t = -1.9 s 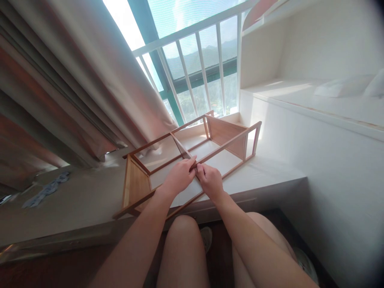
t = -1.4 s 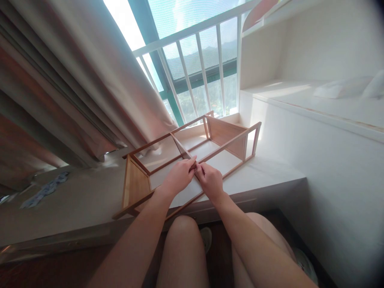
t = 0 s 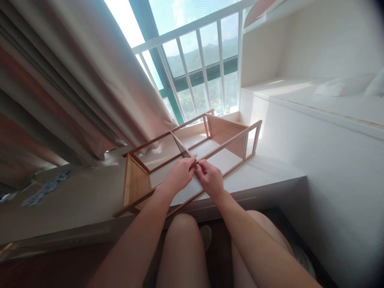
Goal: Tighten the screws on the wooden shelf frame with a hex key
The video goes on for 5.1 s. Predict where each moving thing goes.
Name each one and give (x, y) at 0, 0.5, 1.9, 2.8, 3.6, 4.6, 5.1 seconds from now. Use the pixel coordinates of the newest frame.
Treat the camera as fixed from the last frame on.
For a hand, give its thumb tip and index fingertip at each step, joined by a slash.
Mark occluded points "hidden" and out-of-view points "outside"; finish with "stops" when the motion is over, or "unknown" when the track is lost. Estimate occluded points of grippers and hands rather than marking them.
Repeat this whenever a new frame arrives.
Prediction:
small metal hex key: hidden hidden (210, 174) (232, 198) (225, 201) (205, 169) (204, 169)
left hand: (194, 167)/(199, 156) (194, 167)/(198, 156) (196, 169)/(196, 154) (229, 203)/(231, 214) (217, 203)/(221, 210) (197, 156)/(202, 159) (197, 156)/(201, 163)
right hand: (199, 167)/(198, 171) (199, 166)/(199, 171) (216, 162)/(210, 171) (239, 191)/(235, 188) (229, 203)/(235, 210) (210, 173)/(210, 179) (209, 174)/(210, 180)

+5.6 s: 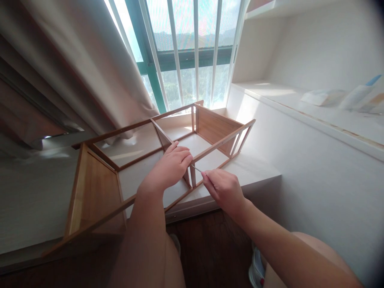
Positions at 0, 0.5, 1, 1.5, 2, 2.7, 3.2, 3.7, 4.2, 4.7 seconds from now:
left hand: (192, 155)/(192, 165) (191, 155)/(192, 165) (192, 156)/(192, 166) (191, 155)/(193, 165) (191, 156)/(191, 167) (192, 156)/(191, 167) (197, 161)/(192, 166) stops
right hand: (204, 177)/(206, 186) (201, 177)/(206, 190) (201, 170)/(197, 189) (202, 172)/(204, 194) (200, 177)/(208, 191) (200, 172)/(208, 189) (201, 171)/(207, 189) (201, 172)/(208, 191) (204, 172)/(211, 191) (200, 178)/(208, 190)

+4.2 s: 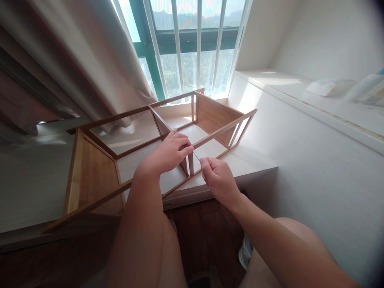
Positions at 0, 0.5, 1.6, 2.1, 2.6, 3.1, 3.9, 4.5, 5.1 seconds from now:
right hand: (202, 158)/(208, 177) (197, 164)/(205, 177) (197, 164)/(202, 175) (199, 159)/(204, 178) (199, 158)/(203, 176) (199, 159)/(205, 177) (198, 161)/(208, 174) stops

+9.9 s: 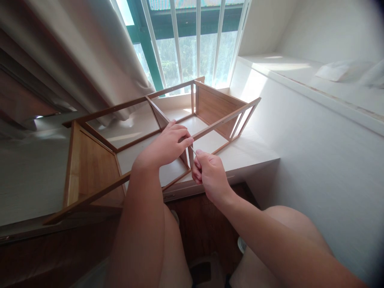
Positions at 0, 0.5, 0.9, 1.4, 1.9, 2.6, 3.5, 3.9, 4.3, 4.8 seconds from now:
right hand: (196, 150)/(201, 168) (196, 155)/(200, 175) (197, 155)/(206, 170) (193, 158)/(202, 170) (194, 156)/(203, 168) (193, 156)/(199, 169) (197, 149)/(202, 168) (194, 154)/(201, 169) (195, 155)/(202, 167) (195, 151)/(201, 170)

